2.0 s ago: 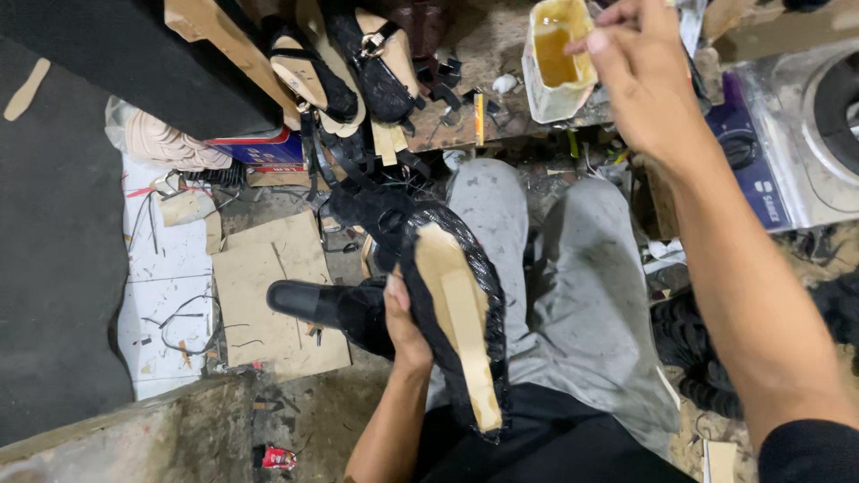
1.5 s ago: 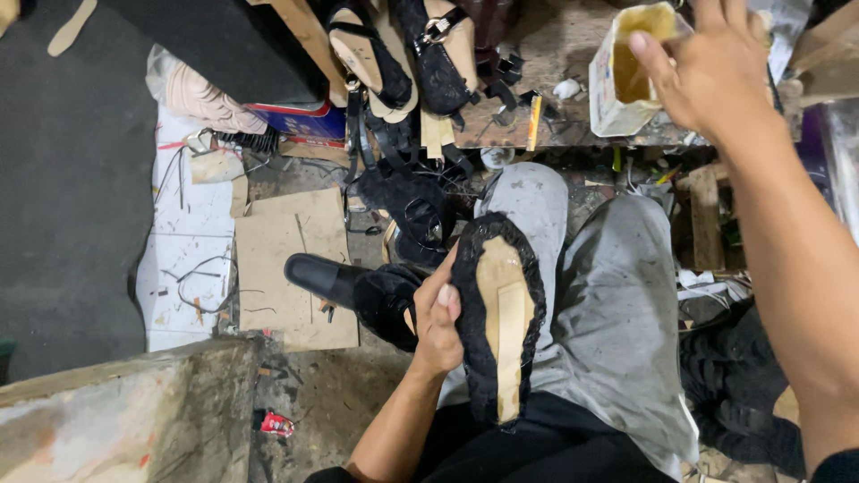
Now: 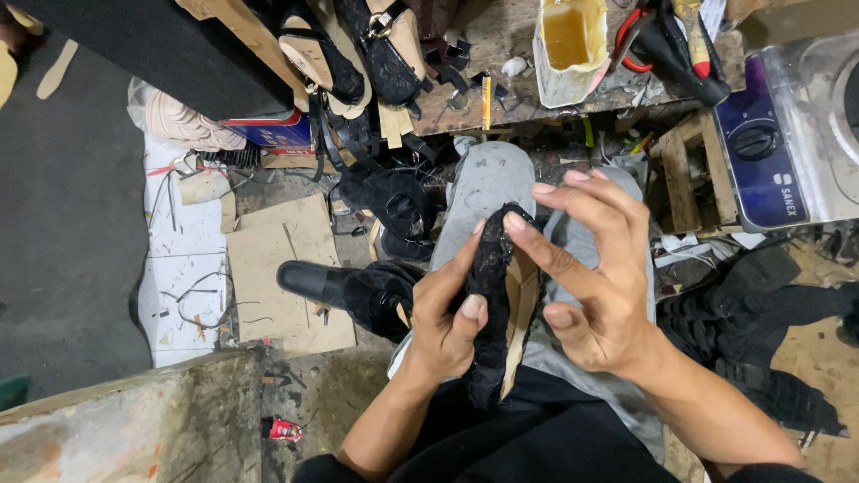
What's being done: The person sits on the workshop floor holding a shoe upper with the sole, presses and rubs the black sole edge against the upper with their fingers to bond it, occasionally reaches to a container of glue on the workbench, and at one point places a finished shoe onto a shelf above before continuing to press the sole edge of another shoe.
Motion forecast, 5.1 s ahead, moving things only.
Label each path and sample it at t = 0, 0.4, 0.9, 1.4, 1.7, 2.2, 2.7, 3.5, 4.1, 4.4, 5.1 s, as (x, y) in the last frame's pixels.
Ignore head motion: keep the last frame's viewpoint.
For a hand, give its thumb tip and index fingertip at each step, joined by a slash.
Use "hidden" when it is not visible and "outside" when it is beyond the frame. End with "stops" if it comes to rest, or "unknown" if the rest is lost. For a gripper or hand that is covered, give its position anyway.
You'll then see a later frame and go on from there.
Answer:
black lace shoe with tan underside: (501, 306) (499, 311) (497, 316) (498, 318) stops
left hand: (479, 296)/(477, 227) (467, 286)/(474, 221) (466, 285)/(474, 222) (466, 273)/(481, 216) (463, 272)/(477, 216) (459, 270)/(477, 218) (458, 266)/(478, 221) (460, 275)/(478, 218) (458, 281)/(476, 219) (463, 280)/(479, 221) (474, 287)/(485, 223)
right hand: (550, 311)/(511, 225) (548, 322)/(506, 238) (520, 313)/(499, 232) (531, 320)/(505, 246) (529, 329)/(504, 255) (521, 331)/(506, 263) (518, 333)/(501, 271) (518, 324)/(498, 281) (517, 326)/(496, 285) (525, 309)/(502, 267) (529, 297)/(515, 249)

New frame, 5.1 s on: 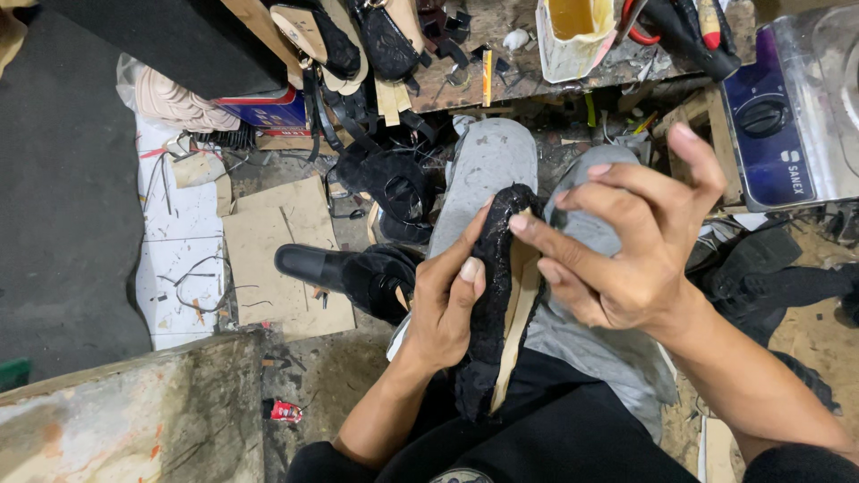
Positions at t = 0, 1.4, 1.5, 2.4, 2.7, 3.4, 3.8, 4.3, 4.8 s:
black lace shoe with tan underside: (501, 303) (445, 282) (455, 290) (478, 264) (485, 272) (482, 289) stops
left hand: (475, 264)/(486, 200) (398, 247)/(466, 228) (408, 267)/(457, 238) (449, 259)/(448, 197) (463, 273)/(458, 202) (460, 282)/(460, 213) (464, 283)/(464, 213) (453, 270)/(468, 209) (452, 271)/(465, 211)
right hand: (532, 274)/(517, 225) (591, 92)/(595, 45) (595, 26)/outside (583, 213)/(515, 167) (568, 266)/(500, 188) (545, 289)/(499, 209) (544, 298)/(501, 222) (525, 313)/(497, 246) (523, 303)/(495, 255)

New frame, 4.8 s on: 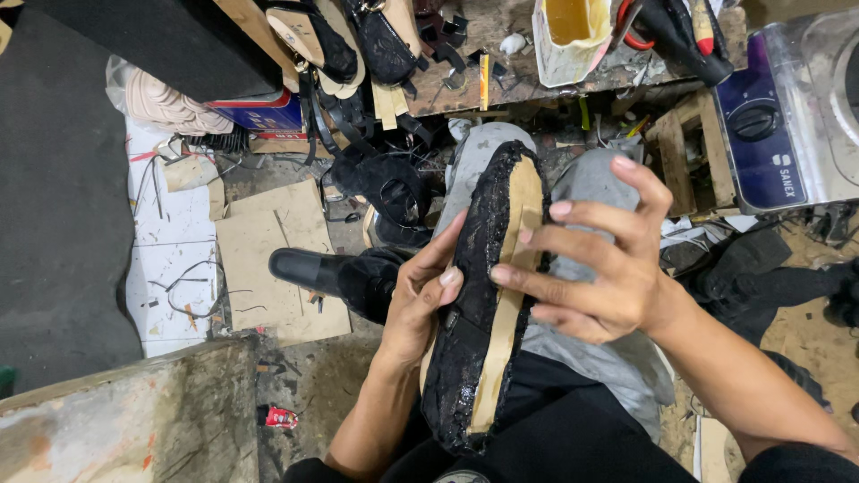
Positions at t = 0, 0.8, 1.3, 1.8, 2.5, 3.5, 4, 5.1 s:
black lace shoe with tan underside: (485, 297) (483, 299) (459, 271) (456, 267) (483, 258) (485, 261) (482, 257) (483, 252)
left hand: (452, 276)/(465, 216) (461, 291)/(466, 223) (409, 255)/(452, 231) (403, 252)/(438, 223) (448, 251)/(462, 204) (454, 251)/(468, 205) (449, 247)/(461, 204) (450, 250)/(454, 199)
right hand: (526, 308)/(497, 260) (543, 252)/(505, 222) (619, 78)/(581, 77) (548, 12)/(597, 34) (530, 270)/(485, 180) (544, 276)/(500, 211) (534, 308)/(496, 251) (514, 328)/(493, 287)

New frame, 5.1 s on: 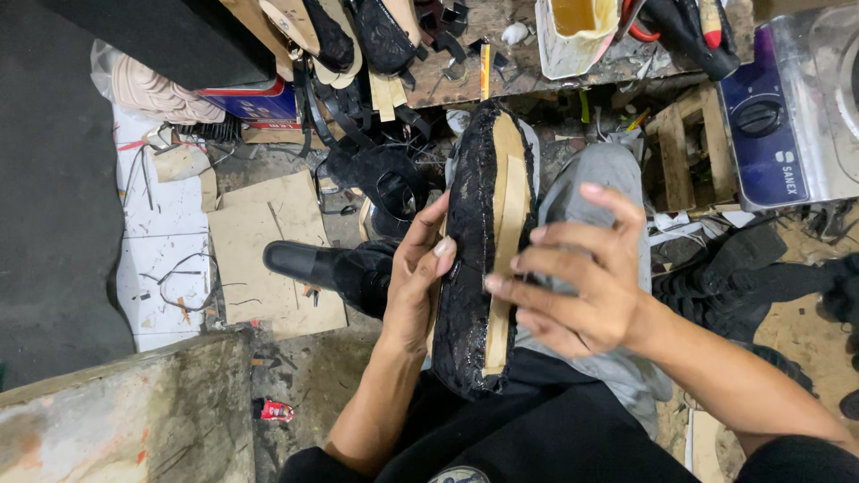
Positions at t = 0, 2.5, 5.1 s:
black lace shoe with tan underside: (483, 250) (569, 177) (588, 165)
right hand: (515, 329)/(494, 287) (573, 304)/(607, 185) (585, 295)/(651, 169)

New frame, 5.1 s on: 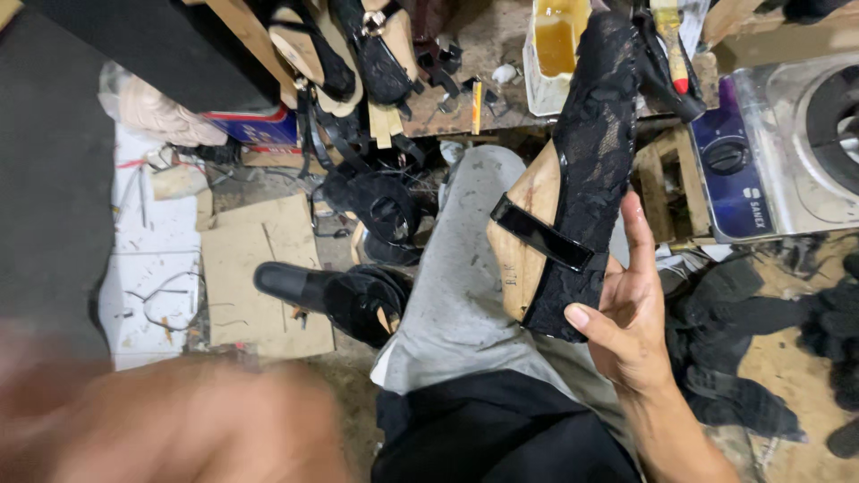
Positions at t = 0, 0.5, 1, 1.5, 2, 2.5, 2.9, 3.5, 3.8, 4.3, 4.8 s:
black lace shoe with tan underside: (569, 190) (470, 197) (456, 234) (476, 231) (494, 245) (485, 254) (486, 252) (483, 241) (481, 236) (474, 229) (473, 226)
right hand: (567, 313)/(628, 196) (570, 210)/(578, 127) (523, 70)/(565, 63) (636, 153)/(564, 132) (573, 276)/(518, 194) (558, 275)/(508, 212) (553, 286)/(506, 224) (531, 307)/(496, 252) (528, 317)/(491, 267) (516, 319)/(487, 274) (513, 320)/(490, 277)

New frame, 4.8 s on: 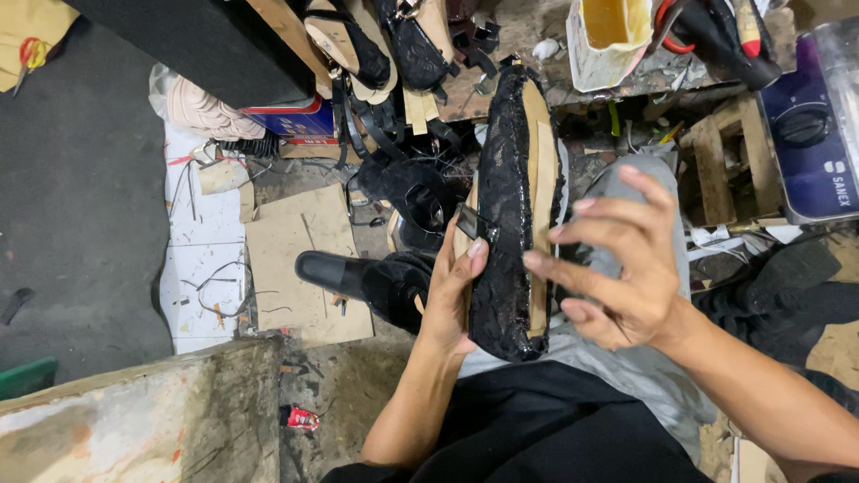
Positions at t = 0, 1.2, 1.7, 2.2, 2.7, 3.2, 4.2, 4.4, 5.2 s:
black lace shoe with tan underside: (515, 215) (523, 220) (499, 235) (505, 220) (523, 237) (514, 243) (493, 248) (490, 247) (499, 236)
left hand: (482, 246)/(487, 197) (479, 250)/(502, 208) (442, 247)/(500, 228) (452, 239)/(493, 212) (468, 253)/(496, 213) (467, 260)/(490, 212) (439, 261)/(496, 240) (436, 264)/(492, 240) (449, 259)/(477, 220)
right hand: (563, 313)/(537, 269) (556, 266)/(539, 244) (573, 22)/(606, 5) (617, 130)/(573, 109) (586, 188)/(546, 165) (567, 163)/(546, 133) (586, 6)/outside (594, 7)/(629, 23) (565, 234)/(540, 198)

